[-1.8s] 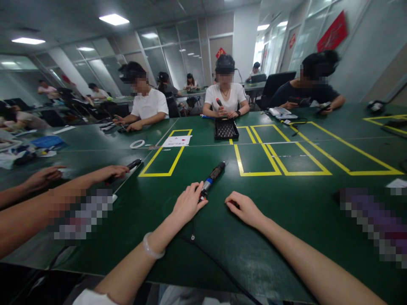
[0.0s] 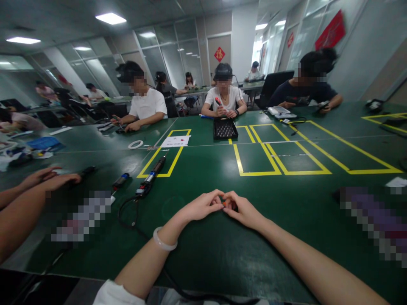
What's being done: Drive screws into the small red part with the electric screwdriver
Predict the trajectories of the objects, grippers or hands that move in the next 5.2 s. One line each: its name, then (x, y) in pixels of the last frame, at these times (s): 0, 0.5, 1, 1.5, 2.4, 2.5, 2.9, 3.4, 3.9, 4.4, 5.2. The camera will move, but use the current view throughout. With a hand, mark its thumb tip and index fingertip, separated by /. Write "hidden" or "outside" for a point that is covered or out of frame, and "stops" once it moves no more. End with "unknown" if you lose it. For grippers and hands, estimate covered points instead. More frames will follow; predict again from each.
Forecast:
black and blue electric screwdriver: (150, 178) (150, 178) (150, 178) (152, 177) (161, 175) (168, 175) (199, 178) (225, 185) (226, 185) (226, 184) (160, 176)
left hand: (224, 205)/(228, 200) (227, 206)/(226, 199) (224, 204)/(224, 201) (159, 185)/(152, 175) (163, 190)/(158, 181) (171, 190)/(166, 180) (200, 198)/(197, 183) (220, 211)/(223, 189) (221, 211)/(224, 189) (224, 206)/(224, 187) (160, 187)/(155, 177)
right hand: (226, 210)/(224, 203) (227, 201)/(228, 206) (225, 205)/(226, 202) (225, 205)/(226, 204) (226, 206)/(224, 203) (226, 205)/(224, 203) (225, 206)/(225, 204) (225, 208)/(229, 207) (224, 207)/(224, 207) (228, 204)/(223, 203) (229, 204)/(225, 205)

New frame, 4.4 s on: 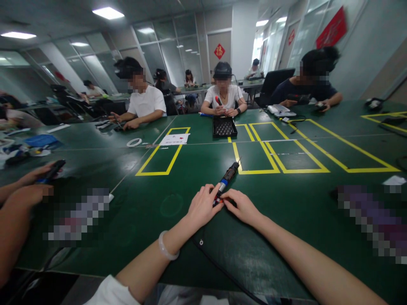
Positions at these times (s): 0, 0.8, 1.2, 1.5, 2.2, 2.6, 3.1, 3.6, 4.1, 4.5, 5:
black and blue electric screwdriver: (224, 182) (158, 174) (151, 174) stops
small red part: (219, 200) hidden hidden hidden hidden (189, 180) (222, 202) (223, 197) (223, 199) stops
left hand: (222, 203)/(222, 185) (159, 185)/(153, 175) (150, 185)/(145, 176) (150, 186)/(146, 176) (148, 183)/(145, 184) (188, 185)/(192, 181) (221, 196)/(226, 187) (223, 200)/(223, 199) (213, 194)/(216, 194) (155, 181)/(145, 175) (153, 187)/(148, 180)

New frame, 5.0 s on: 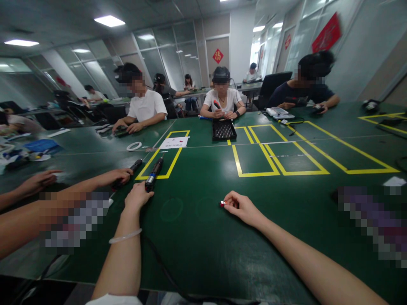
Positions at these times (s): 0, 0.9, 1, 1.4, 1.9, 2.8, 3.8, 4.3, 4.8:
black and blue electric screwdriver: (153, 177) (214, 181) (220, 183) (227, 186) (227, 186) (167, 177) (142, 179) (144, 172) (142, 179)
small red part: (223, 203) (223, 202) (224, 202) (224, 203) (221, 203) hidden hidden (146, 179) hidden
left hand: (153, 191)/(148, 184) (213, 201)/(211, 186) (218, 204)/(217, 188) (222, 208)/(223, 190) (225, 208)/(223, 188) (164, 189)/(160, 179) (140, 188)/(134, 191) (151, 181)/(147, 179) (227, 209)/(230, 190)

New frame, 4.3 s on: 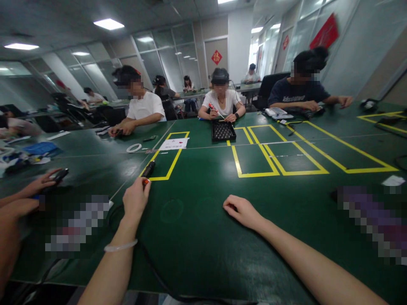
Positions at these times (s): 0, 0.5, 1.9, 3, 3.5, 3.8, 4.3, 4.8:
black and blue electric screwdriver: (144, 175) (142, 181) (142, 181) (142, 181) (144, 175) (143, 180) (143, 181) (153, 179)
small red part: (146, 181) hidden (224, 206) (224, 202) (224, 202) (225, 202) stops
left hand: (150, 183)/(146, 181) (227, 210)/(229, 191) (222, 208)/(226, 205) (223, 206)/(223, 202) (156, 185)/(143, 178) (148, 189)/(138, 183) (145, 190)/(138, 183) (156, 188)/(151, 181)
right hand: (226, 207)/(227, 211) (224, 211)/(220, 207) (226, 207)/(226, 206) (225, 206)/(224, 203) (226, 205)/(225, 203) (227, 206)/(225, 203) (227, 205)/(226, 202) (229, 197)/(229, 202)

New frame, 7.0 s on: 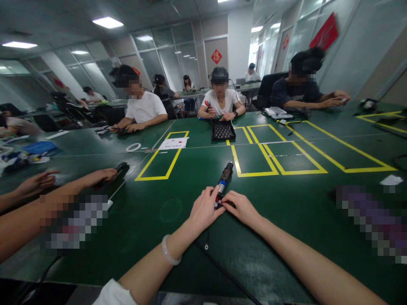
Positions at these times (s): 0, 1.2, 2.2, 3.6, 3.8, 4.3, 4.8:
black and blue electric screwdriver: (223, 185) (145, 178) (141, 179) stops
small red part: (221, 202) hidden (151, 179) (224, 201) stops
left hand: (223, 207)/(221, 187) (145, 189)/(139, 182) (156, 180)/(154, 177) (223, 203)/(224, 201) (222, 203)/(222, 201) (223, 205)/(224, 201) (220, 200)/(221, 199)
right hand: (224, 204)/(222, 207) (226, 206)/(222, 207) (225, 207)/(222, 208) (227, 197)/(224, 202) (224, 205)/(225, 200) (226, 198)/(227, 203) (225, 204)/(225, 197)

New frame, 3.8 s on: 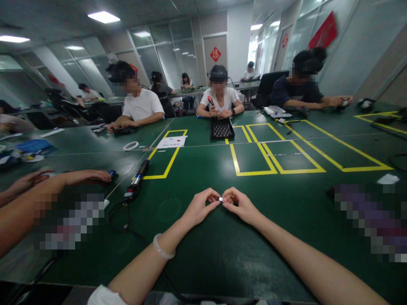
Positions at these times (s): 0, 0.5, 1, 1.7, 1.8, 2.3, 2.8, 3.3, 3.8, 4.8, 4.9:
black and blue electric screwdriver: (137, 180) (137, 180) (137, 180) (137, 180) (137, 180) (137, 180) (137, 180) (138, 180) (177, 176) (222, 186) (222, 186)
left hand: (221, 202)/(221, 200) (222, 204)/(223, 200) (219, 199)/(219, 198) (221, 205)/(222, 196) (220, 206)/(222, 198) (220, 202)/(222, 200) (167, 178)/(162, 171) (145, 189)/(137, 186) (182, 189)/(175, 184) (221, 211)/(221, 189) (221, 209)/(221, 188)
right hand: (222, 204)/(224, 199) (225, 197)/(225, 202) (224, 203)/(224, 196) (223, 201)/(223, 202) (224, 200)/(224, 202) (223, 205)/(223, 199) (222, 204)/(223, 203) (222, 206)/(223, 204) (221, 205)/(222, 204) (220, 205)/(222, 208) (221, 205)/(223, 209)

